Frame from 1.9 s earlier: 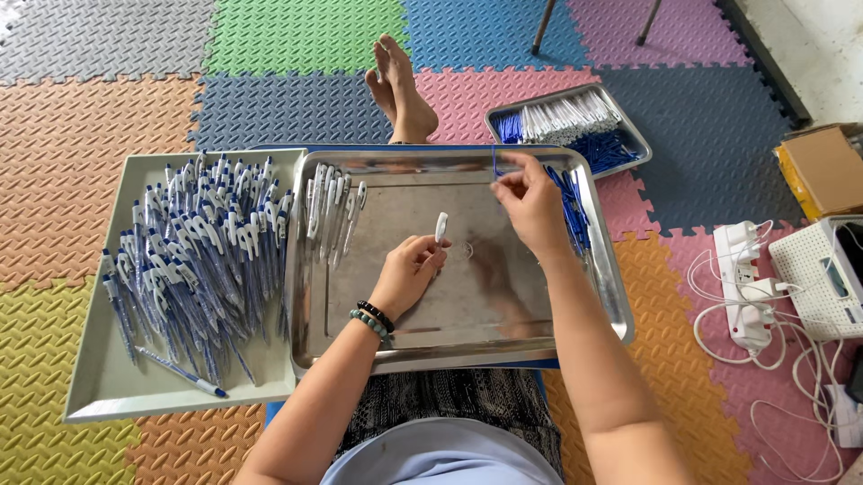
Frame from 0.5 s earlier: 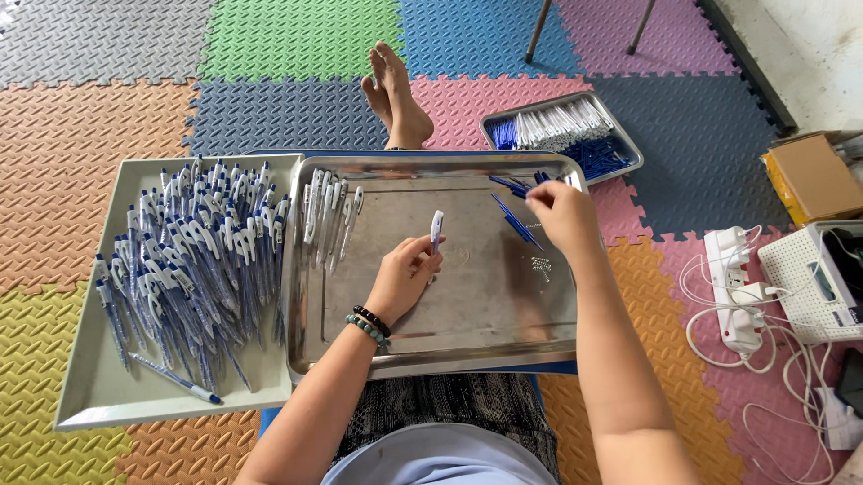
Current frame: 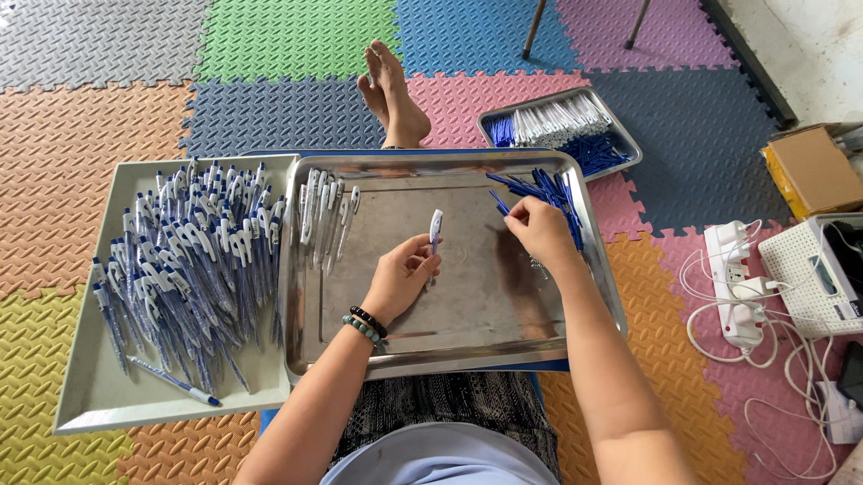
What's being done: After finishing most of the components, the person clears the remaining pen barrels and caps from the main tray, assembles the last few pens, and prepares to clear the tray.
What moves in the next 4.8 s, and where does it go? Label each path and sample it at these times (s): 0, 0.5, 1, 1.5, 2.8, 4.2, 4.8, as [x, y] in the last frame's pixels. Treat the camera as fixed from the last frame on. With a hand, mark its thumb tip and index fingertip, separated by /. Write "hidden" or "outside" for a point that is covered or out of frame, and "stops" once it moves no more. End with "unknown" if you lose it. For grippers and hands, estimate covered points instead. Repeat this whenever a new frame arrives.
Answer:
blue pen plunger cap: [507, 213] [464, 197] [458, 202] [456, 203] [454, 212] hidden hidden
right hand: [509, 220]/[512, 218] [463, 197]/[473, 177] [454, 204]/[469, 184] [446, 206]/[462, 191] [456, 198]/[457, 189] [449, 206]/[451, 206] [454, 202]/[455, 202]

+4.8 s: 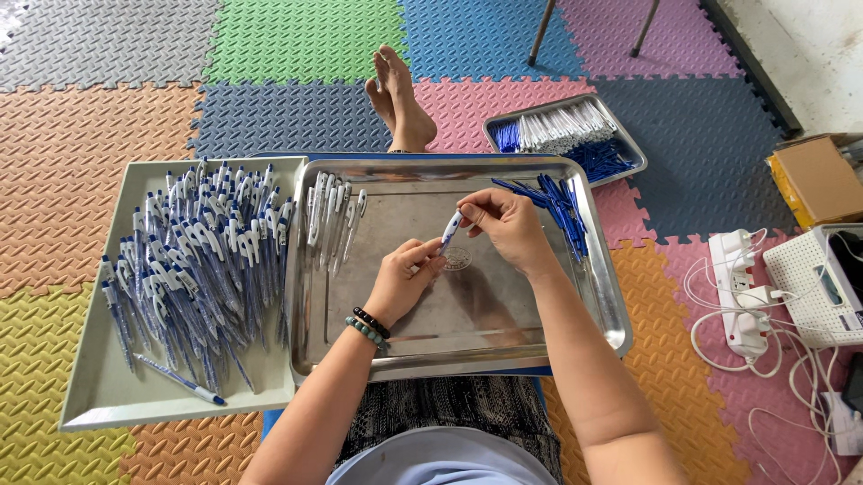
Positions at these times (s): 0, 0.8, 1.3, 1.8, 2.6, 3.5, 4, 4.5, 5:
clear pen barrel with white clip: [446, 237] [185, 260] hidden hidden hidden hidden hidden hidden hidden
clear pen barrel with white clip: hidden hidden hidden hidden [450, 242] [430, 231] [437, 240] stops
thin blue ink refill: hidden [513, 215] [513, 215] [513, 215] hidden [507, 208] [492, 183] [477, 181] [452, 204]
small metal spring: hidden hidden hidden [534, 269] [466, 217] hidden hidden hidden hidden
left hand: [442, 259]/[443, 240] [208, 283]/[183, 264] [347, 245]/[339, 232] [354, 254]/[342, 246] [446, 269]/[447, 252] [432, 253]/[436, 236] [441, 259]/[440, 243] stops
right hand: [460, 206]/[461, 205] [520, 215]/[521, 210] [546, 257]/[542, 254] [537, 268]/[535, 263] [470, 207]/[478, 200] [512, 218]/[516, 211] [491, 188]/[506, 157] [475, 188]/[502, 142] [451, 211]/[456, 186]

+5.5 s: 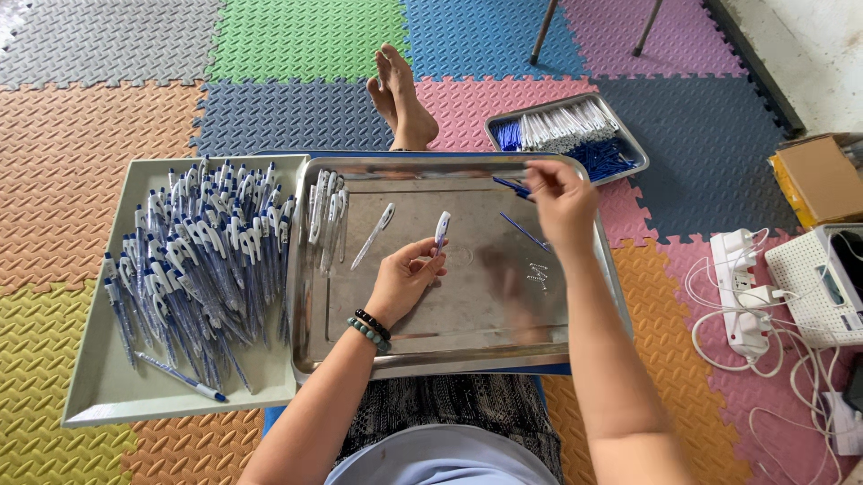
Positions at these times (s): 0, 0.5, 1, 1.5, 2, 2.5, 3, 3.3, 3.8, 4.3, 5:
clear pen barrel with white clip: [440, 238] [438, 239] [443, 242] [444, 241] [448, 244] [449, 241] [445, 238] [443, 239] [446, 241] [438, 239] [196, 255]
blue pen plunger cap: hidden [521, 202] [466, 195] [459, 201] [464, 207] [466, 207] [458, 214] hidden hidden hidden hidden
left hand: [442, 259]/[440, 239] [443, 258]/[440, 241] [444, 262]/[441, 244] [445, 262]/[442, 244] [447, 264]/[447, 246] [445, 264]/[446, 243] [442, 260]/[441, 241] [441, 258]/[441, 240] [442, 262]/[441, 244] [432, 260]/[432, 242] [228, 281]/[199, 260]
right hand: [527, 170]/[527, 164] [524, 205]/[525, 201] [467, 192]/[473, 173] [460, 200]/[462, 181] [461, 206]/[462, 193] [460, 207]/[462, 194] [460, 204]/[456, 201] [457, 209]/[454, 208] [458, 208]/[461, 216] [472, 204]/[473, 198] [551, 214]/[554, 211]

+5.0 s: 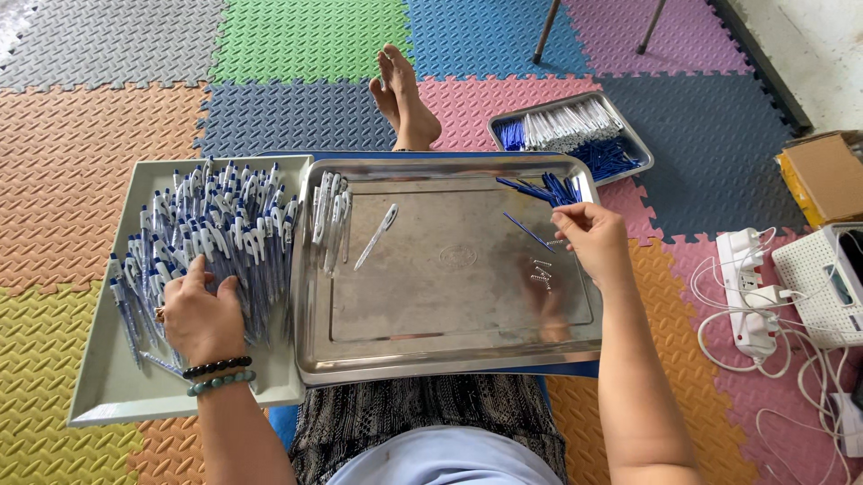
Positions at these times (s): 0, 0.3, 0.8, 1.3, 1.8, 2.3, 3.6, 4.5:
clear pen barrel with white clip: [376, 237] [376, 237] [385, 231] [457, 266] [454, 266] [453, 266] [452, 256] [443, 251]
thin blue ink refill: [529, 232] [529, 232] [529, 232] hidden hidden hidden [493, 190] hidden
small metal spring: hidden hidden [538, 260] [480, 224] [470, 227] hidden hidden hidden
left hand: [231, 282]/[203, 261] [284, 247]/[262, 225] [376, 247]/[376, 243] [458, 276]/[467, 259] [455, 275]/[463, 255] [455, 275]/[462, 256] [452, 268]/[457, 253] [446, 259]/[451, 242]
right hand: [554, 214]/[556, 211] [542, 262]/[543, 259] [540, 255]/[541, 256] [480, 212]/[488, 207] [470, 225]/[476, 222] [471, 226]/[473, 226] [500, 185]/[521, 159] [539, 188]/[538, 184]

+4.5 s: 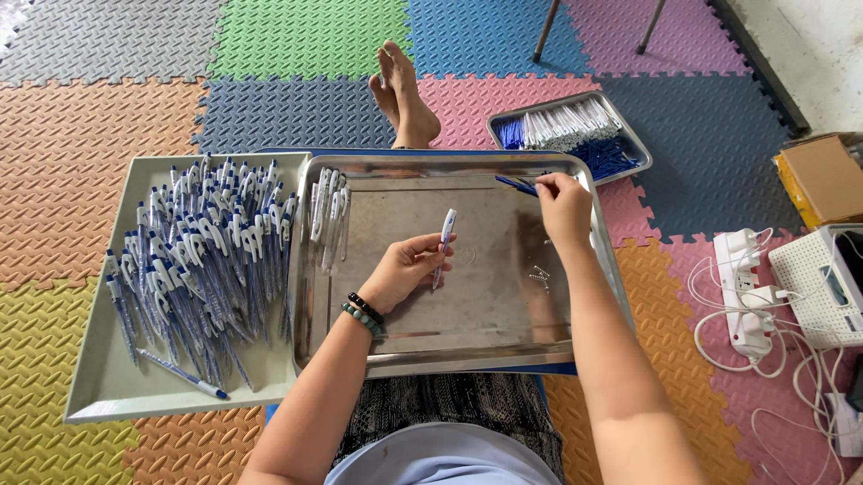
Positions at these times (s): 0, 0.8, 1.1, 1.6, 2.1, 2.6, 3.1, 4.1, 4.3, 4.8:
clear pen barrel with white clip: [442, 247] [447, 253] [449, 253] [449, 253] [450, 253] [451, 252] [449, 250] [449, 247] [447, 245] [232, 236]
blue pen plunger cap: hidden [480, 200] [475, 200] [470, 205] [466, 205] [462, 212] [456, 215] hidden hidden hidden
left hand: [445, 255]/[450, 238] [451, 260]/[456, 245] [451, 263]/[456, 246] [451, 262]/[457, 245] [453, 263]/[459, 244] [453, 261]/[458, 242] [450, 260]/[456, 240] [451, 258]/[457, 239] [449, 255]/[451, 234] [249, 256]/[234, 237]
right hand: [539, 184]/[537, 181] [477, 195]/[487, 177] [474, 194]/[484, 179] [470, 198]/[471, 186] [466, 199]/[466, 187] [461, 194]/[464, 189] [454, 202]/[459, 196] [462, 202]/[462, 206] [469, 197]/[466, 192] [531, 196]/[530, 193]

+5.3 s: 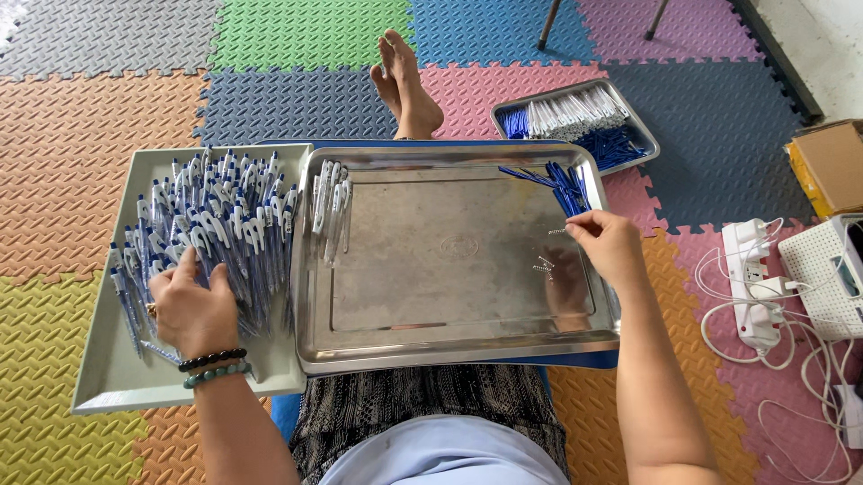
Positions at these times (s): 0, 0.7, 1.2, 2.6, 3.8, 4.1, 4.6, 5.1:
clear pen barrel with white clip: hidden [326, 199] [374, 209] [465, 239] [431, 230] [439, 234] [455, 250] [455, 247]
thin blue ink refill: hidden hidden hidden hidden hidden [558, 190] [503, 180] [479, 191]
small metal spring: hidden [542, 255] [517, 230] [489, 219] hidden hidden hidden hidden
left hand: [222, 269]/[188, 249] [330, 221]/[324, 214] [400, 214]/[356, 172] [463, 249]/[464, 219] [436, 239]/[433, 222] [446, 242]/[443, 227] [460, 258]/[459, 240] [461, 256]/[460, 237]
right hand: [569, 228]/[567, 224] [542, 248]/[543, 246] [519, 233]/[519, 217] [484, 226]/[492, 212] [548, 186]/[544, 175] [560, 197]/[565, 197] [503, 181]/[521, 154] [473, 205]/[485, 175]

